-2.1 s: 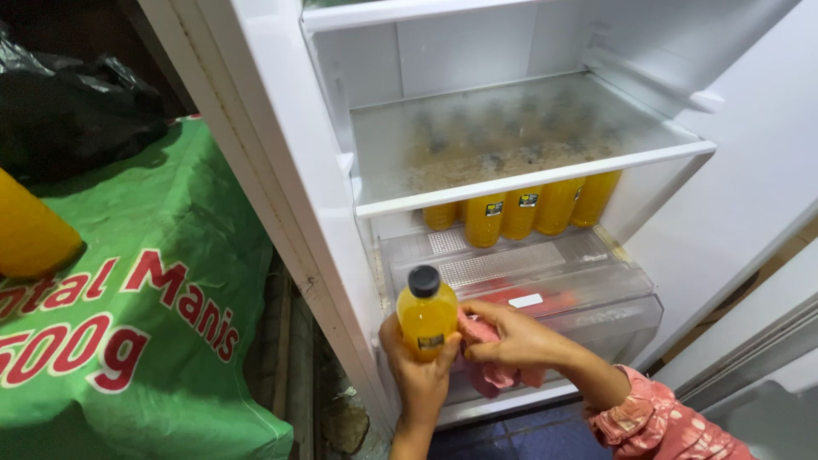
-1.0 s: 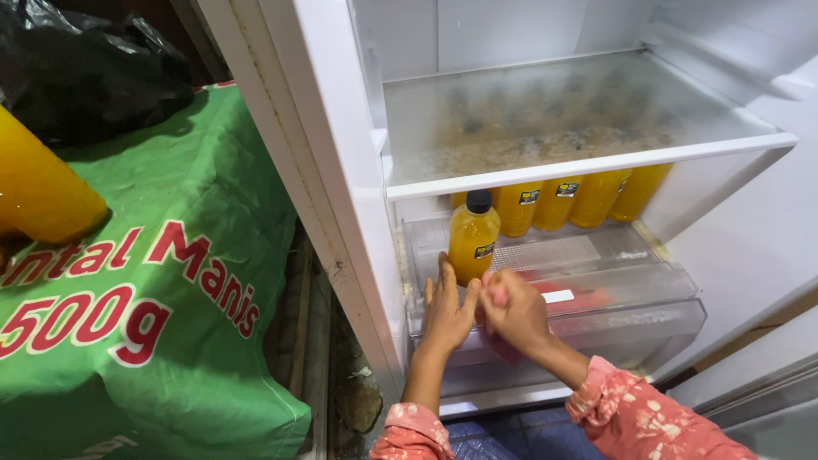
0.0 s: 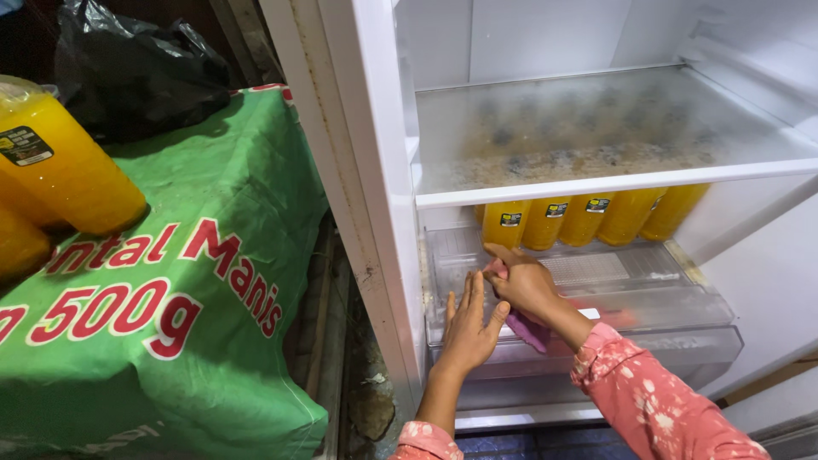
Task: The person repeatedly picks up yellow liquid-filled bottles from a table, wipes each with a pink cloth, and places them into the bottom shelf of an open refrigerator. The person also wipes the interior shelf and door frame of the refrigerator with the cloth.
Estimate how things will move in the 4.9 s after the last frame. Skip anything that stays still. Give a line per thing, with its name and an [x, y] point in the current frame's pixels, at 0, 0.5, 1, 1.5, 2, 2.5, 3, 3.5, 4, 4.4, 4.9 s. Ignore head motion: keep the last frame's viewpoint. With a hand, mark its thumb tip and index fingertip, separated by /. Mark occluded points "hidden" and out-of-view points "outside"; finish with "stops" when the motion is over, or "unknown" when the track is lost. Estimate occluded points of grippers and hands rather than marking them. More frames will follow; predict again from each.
pink cloth: [521, 319] [521, 315] [510, 340] [341, 419] [63, 393] [21, 351] [8, 349] outside [155, 424] [275, 417] [333, 447]
yellow juice bottle with black cap: [18, 245] [18, 245] [18, 245] [18, 245] [18, 245] [18, 245] outside outside [164, 362] [345, 366] [424, 422]
right hand: [489, 275]/[487, 246] [486, 268]/[490, 242] [487, 321]/[482, 305] [349, 351]/[325, 326] [81, 316]/[61, 294] outside outside outside [165, 459]/[142, 389] outside/[250, 287] outside/[345, 429]

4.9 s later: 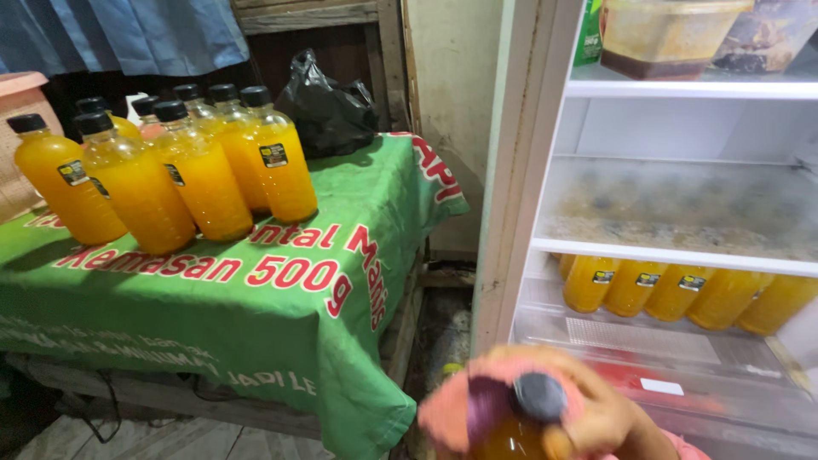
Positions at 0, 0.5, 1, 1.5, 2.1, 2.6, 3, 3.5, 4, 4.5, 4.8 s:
pink cloth: [479, 402] [563, 375] [586, 372] [618, 431] outside [615, 383] [617, 389] [601, 349] [599, 388] [621, 385] [618, 370]
yellow juice bottle with black cap: [521, 428] [538, 383] [576, 420] [586, 388] [579, 387] [575, 371] [590, 364] [572, 324] [566, 303] [568, 291] [561, 281]
left hand: [511, 412]/[526, 375] [584, 447]/[549, 360] outside/[589, 389] [629, 447]/[571, 372] [624, 429]/[577, 364] [606, 411]/[562, 357] [591, 399]/[569, 352] [571, 363]/[543, 309] [575, 338]/[538, 297] [559, 319]/[536, 297] [560, 320]/[540, 299]
right hand: [541, 442]/[482, 397] [563, 352]/[548, 310] [601, 352]/[584, 333] [601, 382]/[567, 381] [582, 405]/[561, 407] [600, 387]/[594, 363] [583, 391]/[601, 327] [585, 349]/[595, 325] [572, 358]/[590, 347] [570, 347]/[574, 324] [555, 328]/[553, 306]

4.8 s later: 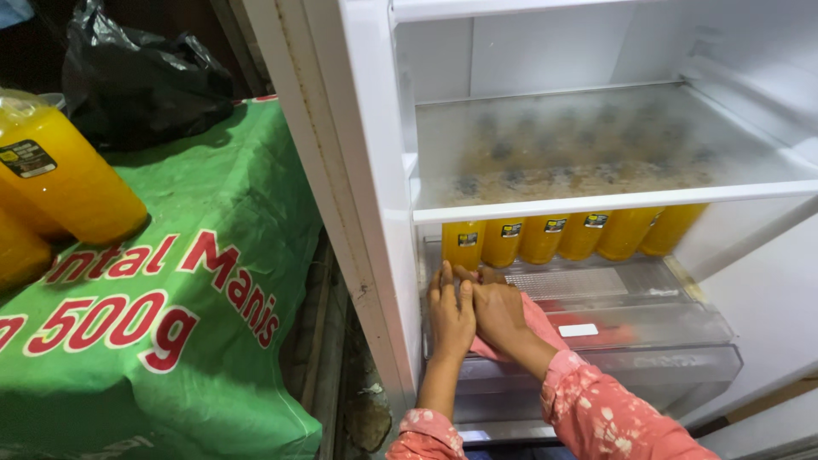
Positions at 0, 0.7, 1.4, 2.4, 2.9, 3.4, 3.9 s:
pink cloth: [527, 326] [514, 301] [497, 276] [488, 259] [496, 281] [496, 284] [511, 295]
yellow juice bottle with black cap: [502, 240] [502, 240] [502, 240] [502, 240] [502, 240] [497, 234] [474, 237]
right hand: [464, 294]/[458, 271] [446, 258]/[453, 232] [447, 245]/[456, 226] [435, 252]/[445, 236] [439, 261]/[455, 248] [469, 245]/[520, 234] [457, 252]/[496, 234]

